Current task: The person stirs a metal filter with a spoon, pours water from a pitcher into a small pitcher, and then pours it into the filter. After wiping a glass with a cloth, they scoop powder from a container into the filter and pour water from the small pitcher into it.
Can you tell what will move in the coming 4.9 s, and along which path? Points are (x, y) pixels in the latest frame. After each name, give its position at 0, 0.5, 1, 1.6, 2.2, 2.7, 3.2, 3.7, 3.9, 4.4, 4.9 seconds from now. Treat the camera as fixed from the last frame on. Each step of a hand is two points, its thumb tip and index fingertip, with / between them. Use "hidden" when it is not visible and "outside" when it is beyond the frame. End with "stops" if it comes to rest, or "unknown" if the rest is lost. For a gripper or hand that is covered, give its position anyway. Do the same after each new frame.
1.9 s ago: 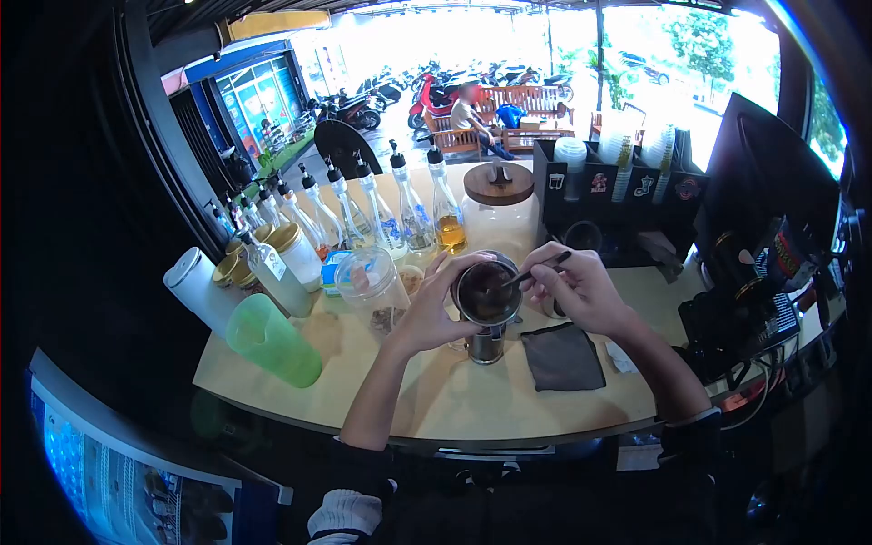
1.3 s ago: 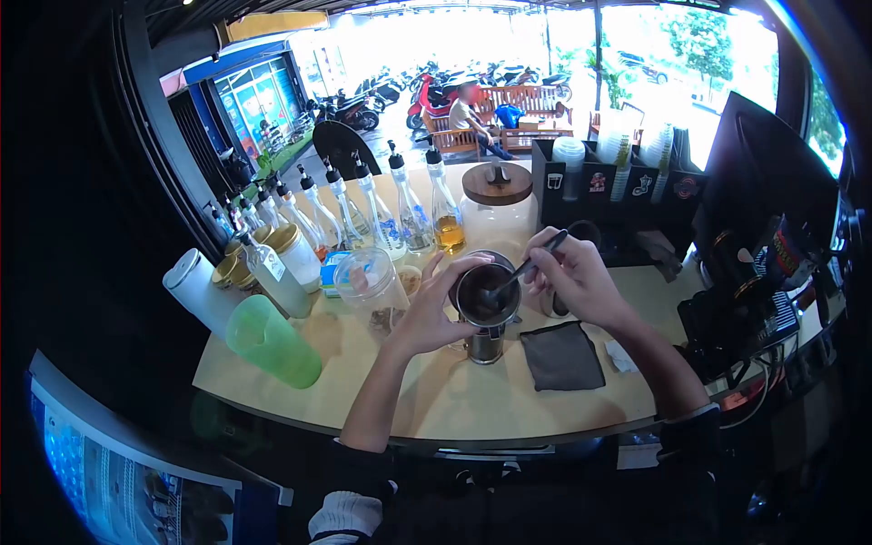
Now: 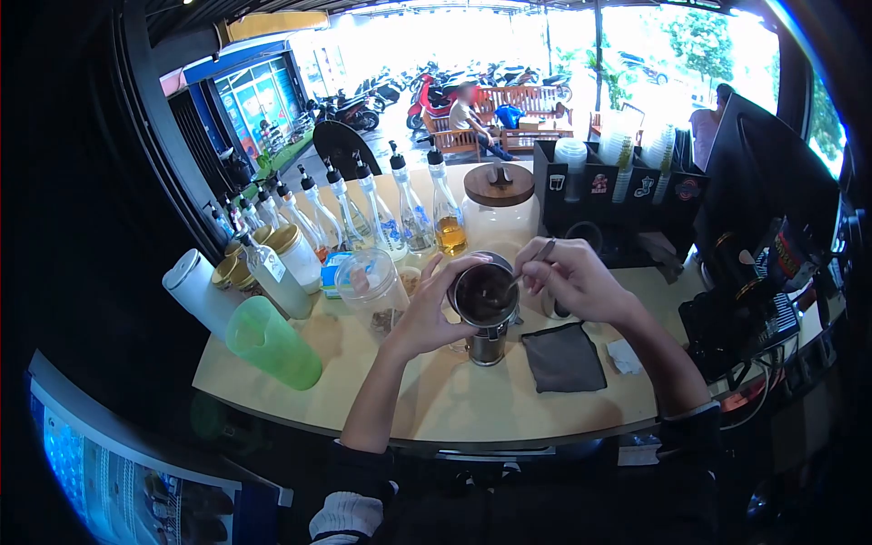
metal spoon: (523, 272) (518, 266) (506, 256) (506, 256) (511, 258) (506, 257) (505, 260) (500, 259) (502, 257) (485, 261) (488, 258)
right hand: (529, 263)/(519, 273) (523, 251)/(514, 256) (508, 247)/(501, 252) (507, 247)/(501, 253) (507, 249)/(507, 252) (507, 247)/(502, 253) (503, 255)/(501, 260) (501, 250)/(497, 253) (498, 247)/(498, 253) (480, 254)/(492, 267) (479, 244)/(484, 253)

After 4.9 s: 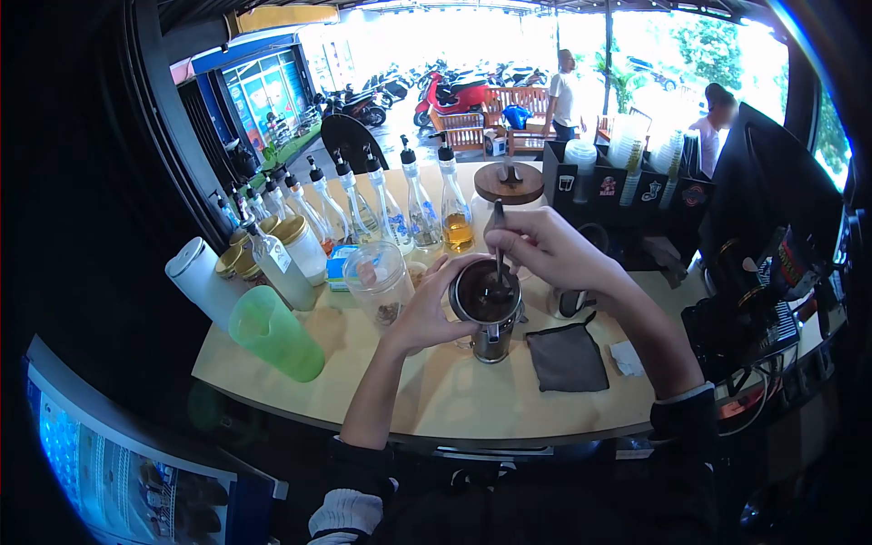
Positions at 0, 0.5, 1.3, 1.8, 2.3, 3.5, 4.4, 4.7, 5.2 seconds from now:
metal spoon: (499, 252) (504, 253) (523, 266) (504, 260) (494, 257) (536, 267) (479, 277) (458, 282) (450, 281)
small steel pitcher: (565, 301) (565, 301) (565, 301) (565, 301) (565, 301) (565, 301) (565, 301) (570, 291) (572, 267)
left hand: (482, 325)/(481, 251) (485, 327)/(483, 254) (491, 322)/(487, 253) (493, 328)/(494, 257) (490, 328)/(486, 263) (499, 324)/(477, 265) (486, 281)/(484, 271) (468, 280)/(467, 267) (461, 278)/(460, 268)
right hand: (491, 238)/(494, 247) (504, 237)/(506, 254) (524, 252)/(519, 264) (500, 250)/(502, 253) (487, 249)/(483, 256) (556, 249)/(544, 261) (589, 267)/(587, 255) (590, 287)/(589, 292) (595, 256)/(599, 263)

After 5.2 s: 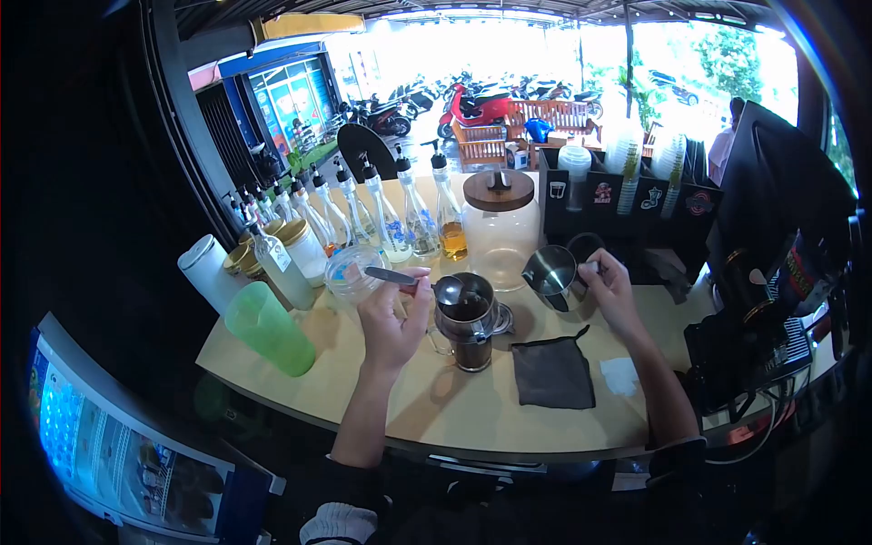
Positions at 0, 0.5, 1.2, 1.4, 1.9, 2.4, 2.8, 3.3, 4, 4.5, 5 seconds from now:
metal spoon: (413, 282) (412, 270) (417, 271) (418, 272) (417, 272) (406, 270) (405, 273) (432, 277) (446, 333) stops
small steel pitcher: (553, 275) (510, 259) (475, 255) (473, 256) (468, 253) (468, 248) (460, 253) (480, 257) (516, 265) (532, 249) (297, 293)
left hand: (423, 279)/(424, 270) (422, 270)/(423, 260) (429, 270)/(427, 260) (430, 272)/(430, 260) (429, 272)/(429, 260) (418, 269)/(416, 256) (414, 269)/(413, 263) (437, 282)/(437, 269) (447, 330)/(454, 313) (419, 333)/(420, 307) (281, 357)/(261, 336)
right hand: (578, 263)/(583, 271) (528, 244)/(541, 241) (479, 246)/(496, 232) (475, 248)/(492, 235) (468, 248)/(486, 232) (473, 243)/(480, 225) (464, 248)/(472, 233) (479, 258)/(491, 242) (535, 233)/(550, 241) (563, 218)/(575, 231) (326, 247)/(344, 255)

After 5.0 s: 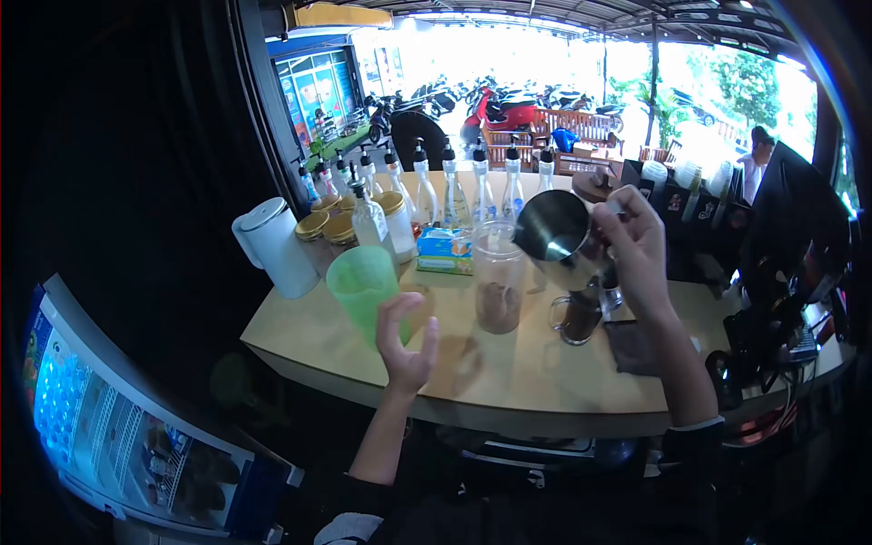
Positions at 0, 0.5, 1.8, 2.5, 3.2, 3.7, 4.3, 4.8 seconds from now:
small steel pitcher: (561, 236) (454, 341) (444, 342) stops
left hand: (434, 320)/(419, 295) (397, 323)/(346, 292) (383, 321)/(348, 278) (381, 318)/(348, 280) (380, 314)/(346, 275) unknown
right hand: (597, 201)/(604, 210) (476, 318)/(485, 328) (469, 333)/(471, 342) stops

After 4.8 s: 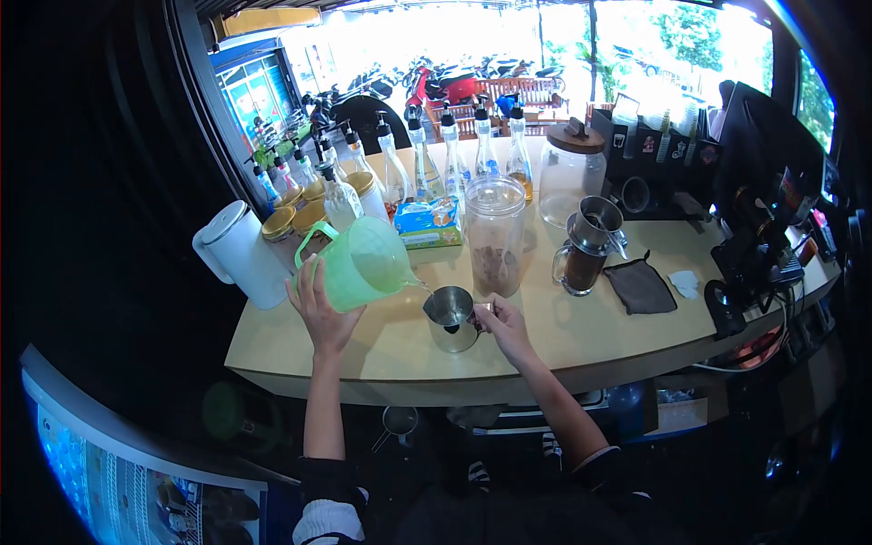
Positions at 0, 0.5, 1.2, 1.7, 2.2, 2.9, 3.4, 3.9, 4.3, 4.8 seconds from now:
metal spoon: (614, 240) (614, 240) (614, 240) (614, 240) (614, 240) (614, 240) (614, 240) (614, 240) (614, 236) (604, 198)
small steel pitcher: (451, 317) (451, 318) (451, 318) (451, 318) (451, 318) (468, 318) (567, 315) (667, 256) (661, 203) (644, 181)
green plastic pitcher: (365, 264) (364, 263) (370, 265) (374, 267) (369, 280) stops
right hand: (477, 302)/(477, 310) (477, 303)/(479, 313) (478, 303)/(477, 311) (477, 303)/(478, 312) (478, 302)/(480, 313) (496, 296)/(500, 307) (596, 294)/(599, 299) (687, 240)/(690, 243) (677, 186)/(684, 192) (650, 159)/(661, 165)

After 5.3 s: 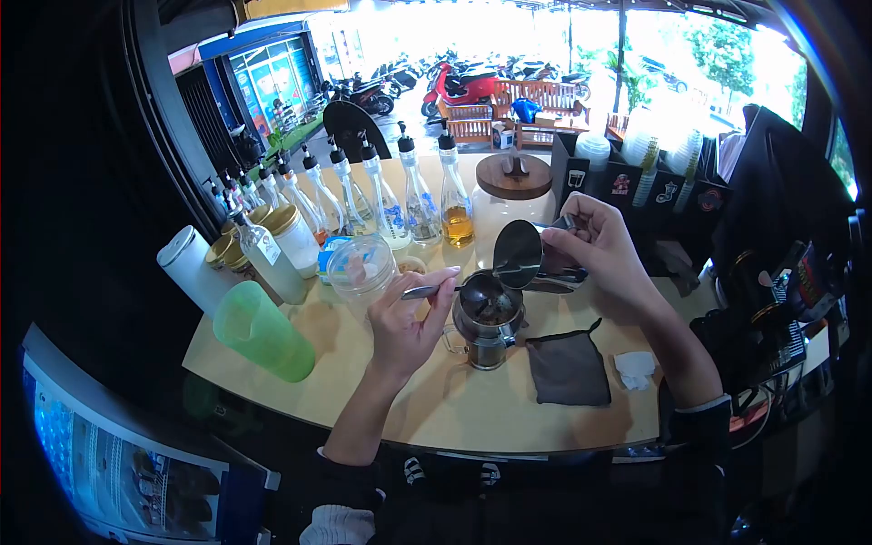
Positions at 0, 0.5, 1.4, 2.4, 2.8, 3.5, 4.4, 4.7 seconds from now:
metal spoon: (446, 289) (447, 287) (443, 291) (449, 295) (452, 297) (454, 302) (453, 302) (463, 308)
small steel pitcher: (537, 256) (527, 252) (527, 250) (551, 257) (545, 260) (541, 246) (560, 298) (558, 300)
left hand: (448, 278)/(452, 266) (451, 278)/(455, 262) (445, 281)/(449, 266) (452, 285)/(456, 268) (455, 289)/(457, 273) (458, 294)/(462, 278) (449, 294)/(454, 285) (459, 302)/(464, 288)
right hand: (545, 227)/(566, 230) (532, 229)/(557, 229) (536, 229)/(557, 226) (563, 234)/(584, 234) (558, 237)/(581, 235) (552, 225)/(574, 225) (584, 277)/(592, 283) (586, 283)/(589, 282)

